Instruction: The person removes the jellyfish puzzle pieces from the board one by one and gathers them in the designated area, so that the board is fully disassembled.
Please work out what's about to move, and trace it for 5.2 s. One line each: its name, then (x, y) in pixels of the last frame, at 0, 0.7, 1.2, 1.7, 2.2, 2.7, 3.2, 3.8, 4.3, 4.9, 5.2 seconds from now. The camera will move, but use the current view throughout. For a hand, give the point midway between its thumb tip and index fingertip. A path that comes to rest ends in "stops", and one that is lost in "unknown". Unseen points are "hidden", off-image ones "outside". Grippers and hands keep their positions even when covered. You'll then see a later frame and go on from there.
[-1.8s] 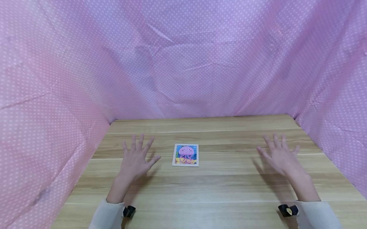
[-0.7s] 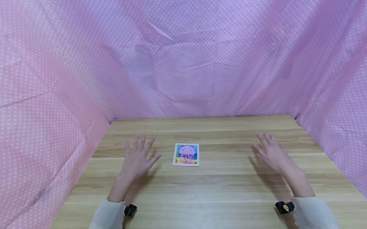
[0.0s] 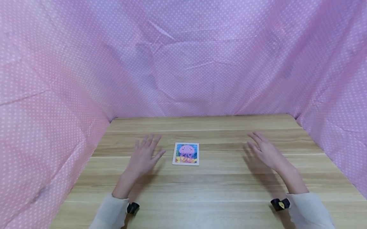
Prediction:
left hand: (160, 143) (169, 148) (175, 155) (180, 160) (180, 163) (178, 166) stops
right hand: (249, 138) (233, 139) (218, 142) (201, 145) (185, 144) (179, 147) stops

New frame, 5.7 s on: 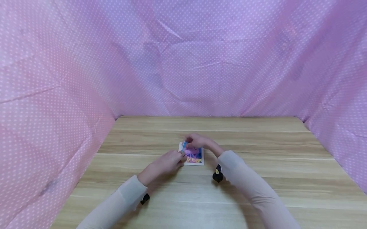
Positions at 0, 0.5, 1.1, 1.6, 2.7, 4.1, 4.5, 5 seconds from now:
blue and pink corner puzzle piece: (186, 144) (190, 141) (206, 144) (212, 147) (214, 147) (213, 149) (213, 149) hidden
right hand: (183, 147) (188, 141) (204, 143) (212, 145) (213, 144) (194, 143) (191, 144) (188, 147)

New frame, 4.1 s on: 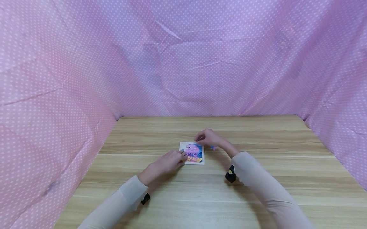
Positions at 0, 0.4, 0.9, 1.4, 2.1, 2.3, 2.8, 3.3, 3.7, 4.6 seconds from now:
right hand: (195, 143) (192, 144) (189, 146) (188, 147) (189, 148) (189, 148) (189, 149) (189, 148) (191, 149) (189, 146)

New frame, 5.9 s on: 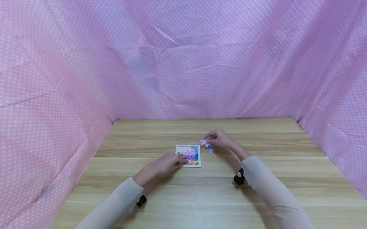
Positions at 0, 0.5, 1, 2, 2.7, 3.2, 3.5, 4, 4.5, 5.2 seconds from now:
pink jellyfish face puzzle piece: (205, 143) (215, 146) (219, 148) stops
right hand: (205, 142) (215, 145) (220, 147) (217, 144) (203, 142) (195, 147) (193, 148) stops

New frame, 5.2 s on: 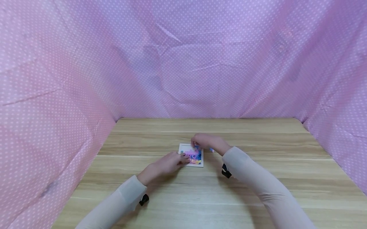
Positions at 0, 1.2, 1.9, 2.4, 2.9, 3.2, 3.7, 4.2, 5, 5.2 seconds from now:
blue and pink corner puzzle piece: (197, 148) (199, 147) (199, 147) (206, 145) (214, 142) (221, 141) (230, 143) (235, 147) stops
right hand: (196, 149) (197, 148) (196, 150) (204, 144) (215, 141) (221, 139) (231, 142) (235, 146) stops

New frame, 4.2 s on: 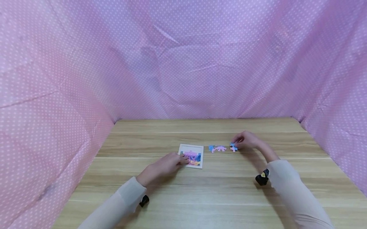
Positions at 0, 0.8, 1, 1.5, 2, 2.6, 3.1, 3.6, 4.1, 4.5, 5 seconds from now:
right hand: (234, 146) (233, 147) (233, 147) (227, 143) (216, 142) (197, 152) (193, 157) stops

